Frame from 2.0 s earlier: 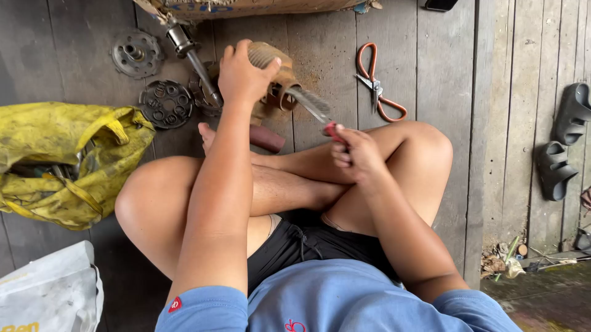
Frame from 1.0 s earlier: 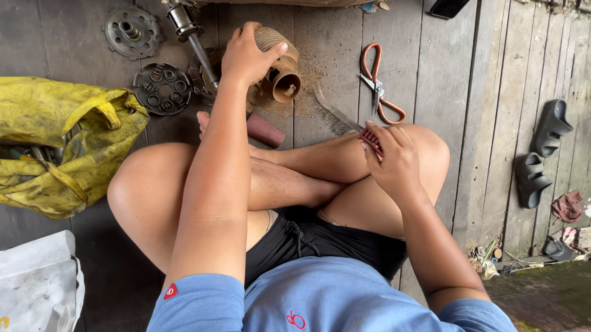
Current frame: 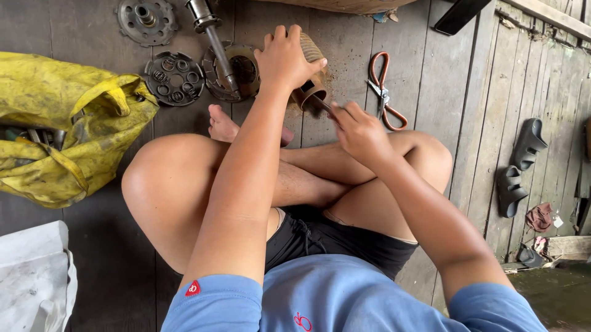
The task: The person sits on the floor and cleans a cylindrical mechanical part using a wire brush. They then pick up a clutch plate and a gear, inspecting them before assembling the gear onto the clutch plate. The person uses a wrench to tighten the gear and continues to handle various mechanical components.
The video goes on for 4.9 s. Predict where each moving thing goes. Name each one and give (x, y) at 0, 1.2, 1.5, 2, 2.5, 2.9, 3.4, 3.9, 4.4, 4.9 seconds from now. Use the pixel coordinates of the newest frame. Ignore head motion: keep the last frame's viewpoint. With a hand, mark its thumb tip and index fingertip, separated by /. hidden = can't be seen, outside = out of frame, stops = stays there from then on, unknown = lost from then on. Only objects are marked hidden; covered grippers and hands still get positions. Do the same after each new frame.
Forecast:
red-handled wire brush: (327, 110) (378, 126) (394, 125) (402, 118) (404, 115) (397, 112) (360, 110) (321, 105) (321, 111) (323, 107)
left hand: (322, 62)/(295, 32) (311, 50)/(283, 29) (311, 51)/(283, 31) (312, 52)/(284, 31) (313, 50)/(284, 30) (312, 49)/(284, 31) (317, 53)/(288, 31) (318, 60)/(293, 33) (321, 63)/(296, 34) (321, 65)/(297, 36)
right hand: (337, 123)/(332, 102) (396, 147)/(399, 127) (409, 144)/(409, 127) (416, 144)/(412, 127) (419, 139)/(413, 127) (415, 136)/(413, 129) (375, 119)/(373, 102) (331, 120)/(325, 99) (330, 132)/(334, 113) (326, 122)/(335, 106)

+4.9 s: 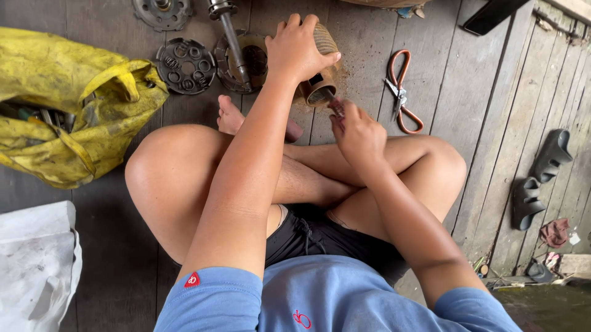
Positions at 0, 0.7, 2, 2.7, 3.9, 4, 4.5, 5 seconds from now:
red-handled wire brush: (333, 101) (328, 104) (339, 114) (323, 96) (341, 108) (338, 107) (329, 107) (326, 99)
left hand: (335, 57)/(313, 24) (331, 57)/(310, 25) (330, 46)/(306, 20) (328, 46)/(299, 19) (335, 48)/(302, 18) (337, 50)/(306, 20) (339, 53)/(310, 18) (340, 56)/(311, 22)
right hand: (335, 117)/(345, 101) (332, 114)/(342, 101) (347, 134)/(350, 119) (325, 112)/(333, 103) (350, 126)/(350, 110) (346, 129)/(351, 111) (335, 124)/(341, 114) (327, 112)/(331, 102)

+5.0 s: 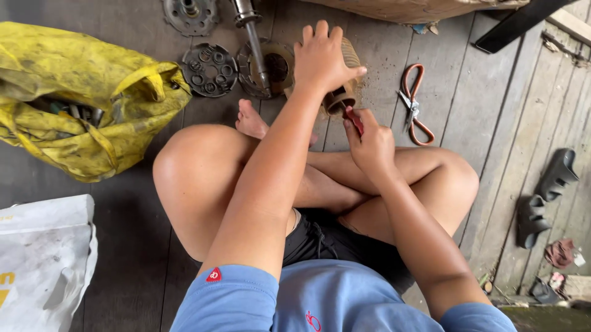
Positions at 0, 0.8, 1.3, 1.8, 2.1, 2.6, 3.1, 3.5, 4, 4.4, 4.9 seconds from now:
red-handled wire brush: (349, 112) (342, 127) (339, 114) (356, 104) (353, 109) (361, 115) (369, 128) (362, 117) (348, 109) stops
left hand: (362, 71)/(335, 37) (358, 65)/(329, 35) (359, 67)/(330, 37) (357, 69)/(330, 38) (361, 75)/(337, 41) (353, 59)/(322, 33) (356, 63)/(326, 35) (353, 66)/(324, 36) (352, 67)/(326, 35) (352, 67)/(326, 34) (353, 72)/(329, 39)
right hand: (348, 124)/(353, 115) (345, 146)/(352, 127) (340, 121)/(346, 106) (356, 112)/(360, 116) (360, 117)/(360, 127) (376, 127)/(374, 138) (394, 140)/(381, 141) (380, 129)/(375, 122) (357, 117)/(355, 110) (356, 115)/(353, 110) (358, 124)/(355, 114)

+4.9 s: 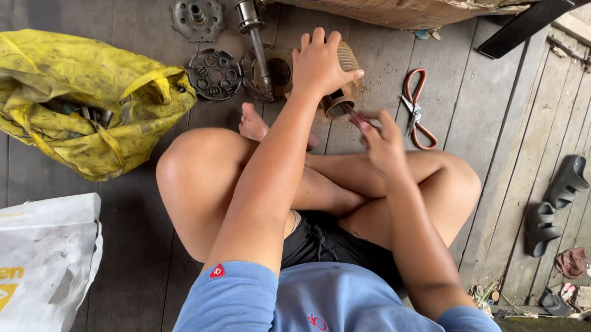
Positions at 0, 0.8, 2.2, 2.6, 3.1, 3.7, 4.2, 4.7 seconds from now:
red-handled wire brush: (352, 113) (362, 124) (358, 119) (364, 120) (352, 109) (359, 119) (332, 114) (335, 121)
rusty finned engine cylinder: (340, 79) (336, 78) (334, 80) (332, 79) (331, 73) (327, 73) (331, 75) (333, 77)
left hand: (358, 74)/(335, 42) (355, 72)/(330, 39) (347, 74)/(323, 44) (345, 73)/(321, 43) (340, 61)/(313, 38) (340, 66)/(315, 38) (347, 71)/(323, 37) (349, 70)/(322, 40)
right hand: (363, 126)/(360, 116) (380, 134)/(375, 126) (367, 132)/(366, 123) (377, 125)/(373, 118) (368, 119)/(363, 112) (373, 126)/(370, 122) (324, 140)/(332, 122) (335, 145)/(332, 125)

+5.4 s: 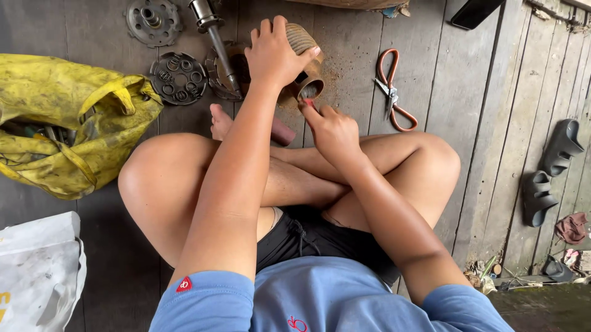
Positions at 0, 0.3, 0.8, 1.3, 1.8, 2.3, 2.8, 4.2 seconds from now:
red-handled wire brush: (307, 101) (311, 99) (324, 100) (336, 110) (320, 95) (319, 99) (324, 114) (306, 99)
right hand: (315, 117)/(306, 102) (315, 114)/(313, 94) (337, 107)/(332, 103) (359, 115)/(351, 113) (338, 101)/(332, 99) (338, 101)/(330, 102) (344, 124)/(342, 125) (309, 103)/(306, 120)

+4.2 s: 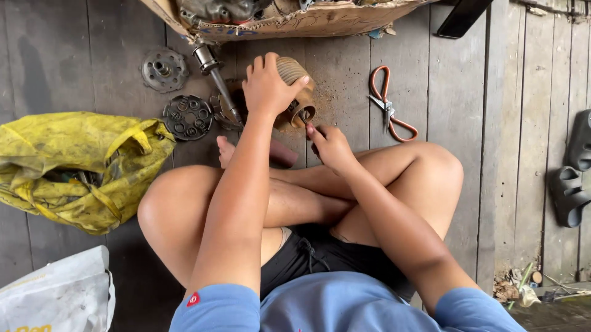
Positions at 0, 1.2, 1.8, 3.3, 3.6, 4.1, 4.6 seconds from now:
red-handled wire brush: (307, 124) (310, 132) (306, 131) (308, 134) (316, 148) (310, 134) (306, 132)
right hand: (310, 128)/(310, 144) (318, 130)/(314, 145) (311, 125)/(305, 139) (316, 133)/(304, 145) (325, 149)/(317, 163) (319, 131)/(307, 143) (313, 127)/(303, 140)

